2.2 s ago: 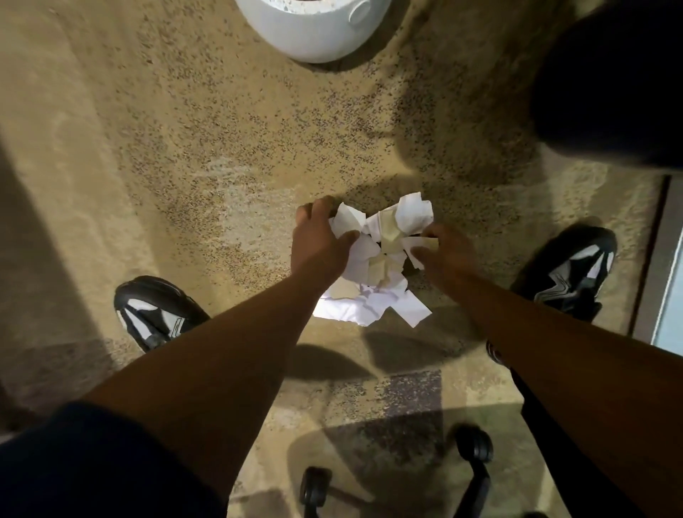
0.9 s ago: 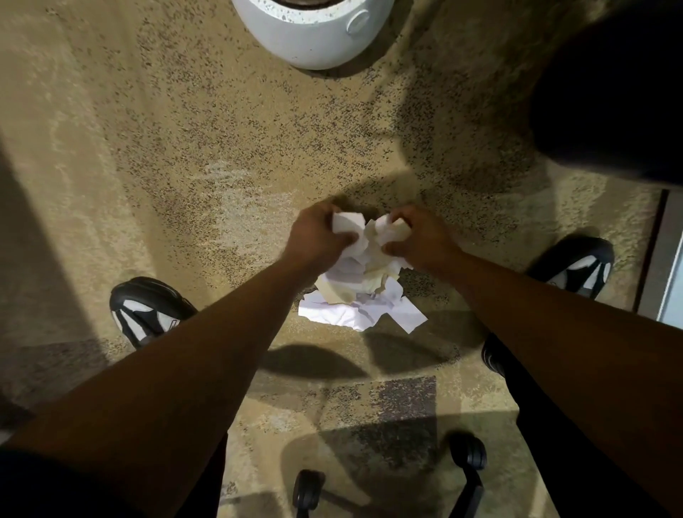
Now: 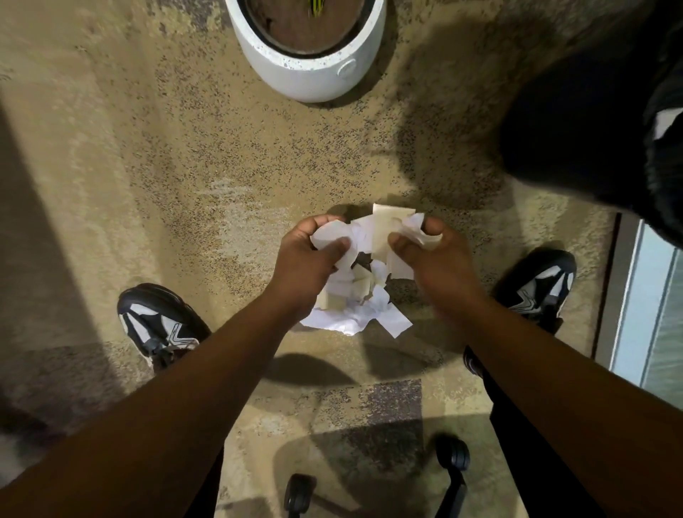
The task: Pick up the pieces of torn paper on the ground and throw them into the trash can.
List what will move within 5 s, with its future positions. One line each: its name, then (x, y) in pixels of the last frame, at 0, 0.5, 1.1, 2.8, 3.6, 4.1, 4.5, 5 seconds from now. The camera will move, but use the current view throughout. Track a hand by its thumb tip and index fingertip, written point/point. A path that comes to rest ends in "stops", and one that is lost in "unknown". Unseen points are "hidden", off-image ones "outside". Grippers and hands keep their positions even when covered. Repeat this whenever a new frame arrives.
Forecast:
bunch of torn paper pieces: (376, 235) outside outside hidden hidden hidden hidden hidden
bunch of torn paper pieces: (354, 304) (354, 304) (354, 304) (354, 293) (337, 289) (344, 289) (360, 262) (624, 147)
left hand: (345, 241)/(343, 224) (675, 69)/outside outside (326, 300)/(311, 263) (304, 293)/(309, 261) (316, 293)/(323, 266) (321, 273)/(327, 252) (622, 113)/(659, 88)
right hand: (398, 231)/(401, 221) outside outside (381, 332)/(407, 309) (363, 280)/(364, 258) (361, 260)/(357, 254) (405, 249)/(400, 237) outside

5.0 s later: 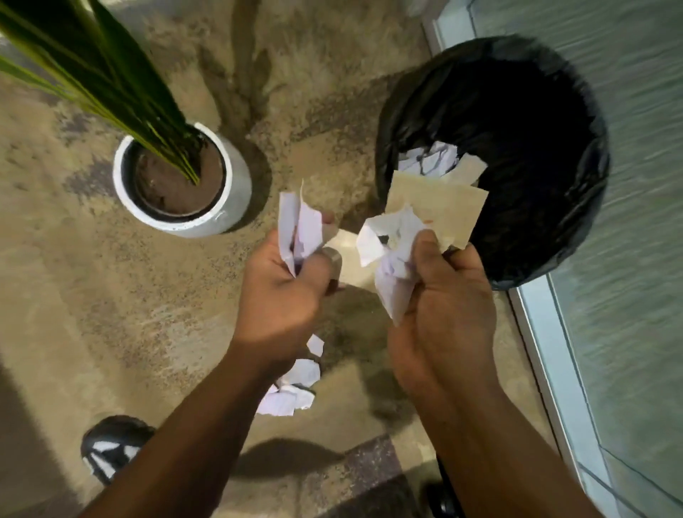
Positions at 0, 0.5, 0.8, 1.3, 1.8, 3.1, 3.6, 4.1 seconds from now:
bunch of torn paper pieces: (390, 240) (490, 204) (496, 202) (482, 172) (482, 172) hidden hidden hidden
bunch of white paper scraps: (292, 387) (292, 387) (292, 387) (292, 387) (292, 387) (301, 378) (299, 355) (286, 353)
left hand: (335, 249)/(348, 232) (460, 209)/(477, 189) (476, 204)/(465, 175) (473, 196)/(454, 176) (448, 228)/(444, 194) (269, 398)/(269, 384) (274, 354)/(270, 352) (253, 358)/(252, 335)
right hand: (427, 235)/(425, 217) (523, 208)/(519, 195) (524, 208)/(530, 193) (524, 214)/(520, 200) (483, 215)/(480, 198) (308, 371)/(307, 337) (303, 350)/(304, 354) (293, 336)/(281, 325)

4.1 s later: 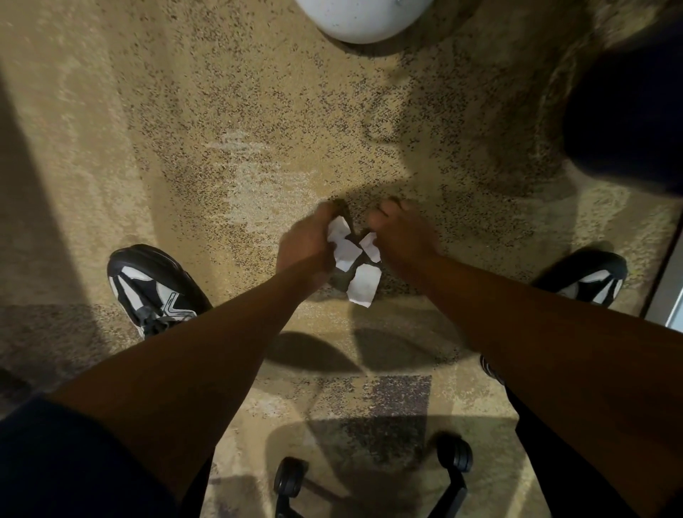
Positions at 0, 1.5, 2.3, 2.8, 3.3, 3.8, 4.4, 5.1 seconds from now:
bunch of white paper scraps: (354, 254) (358, 288) (349, 294) (353, 287) (431, 203) outside outside outside
left hand: (333, 244)/(339, 216) (311, 273)/(320, 240) (314, 266)/(314, 253) (322, 263)/(324, 258) (422, 194)/(433, 179) outside outside (408, 163)/(418, 159)
right hand: (385, 237)/(373, 218) (399, 300)/(397, 294) (394, 329)/(388, 315) (394, 302)/(392, 295) (495, 203)/(512, 171) outside outside outside/(682, 62)

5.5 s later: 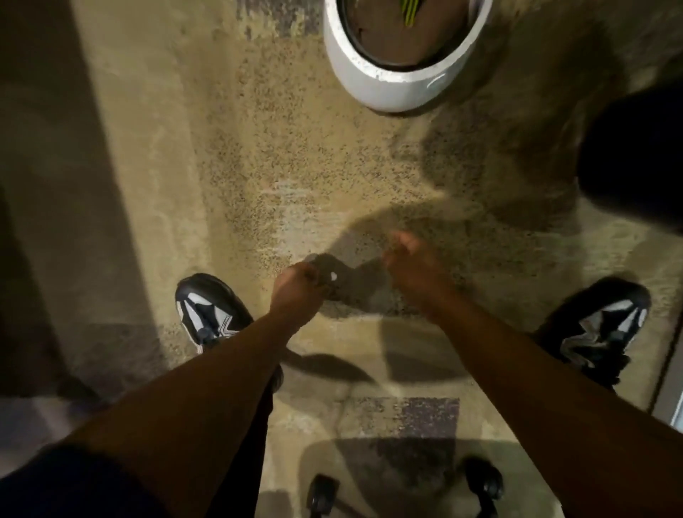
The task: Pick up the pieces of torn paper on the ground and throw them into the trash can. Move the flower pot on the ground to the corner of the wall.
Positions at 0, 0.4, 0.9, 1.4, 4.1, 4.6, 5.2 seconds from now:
tiny white paper scrap: (333, 276) (385, 270) (515, 256) outside hidden hidden hidden
white pot with snake plant: (403, 45) (403, 45) (403, 45) (403, 45) (404, 13) (404, 29) (407, 32)
left hand: (327, 285)/(328, 286) (327, 271)/(340, 270) (369, 242)/(371, 243) outside outside/(344, 68) outside/(351, 54) (361, 68)/(342, 34)
right hand: (388, 251)/(393, 226) (372, 285)/(383, 229) (380, 243)/(386, 222) outside outside/(467, 21) unknown

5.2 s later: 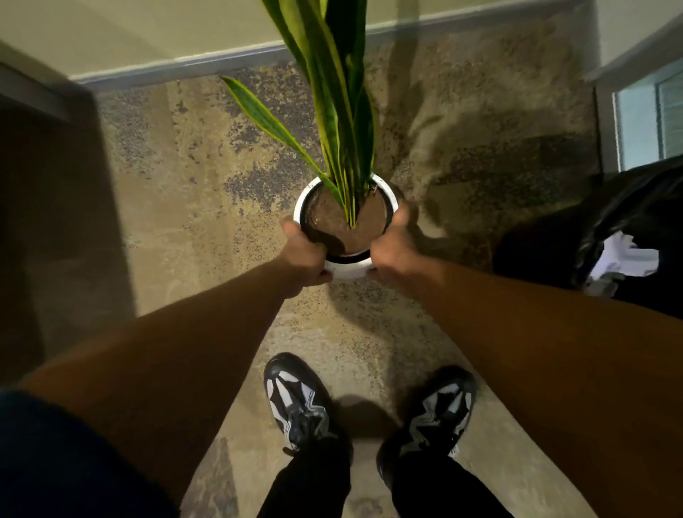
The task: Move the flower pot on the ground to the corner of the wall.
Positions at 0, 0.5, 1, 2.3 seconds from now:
white pot with snake plant: (346, 224) (561, 284) hidden hidden
left hand: (317, 250)/(303, 229) (387, 344)/(315, 230) unknown
right hand: (371, 230)/(397, 205) (523, 320)/(591, 173) unknown

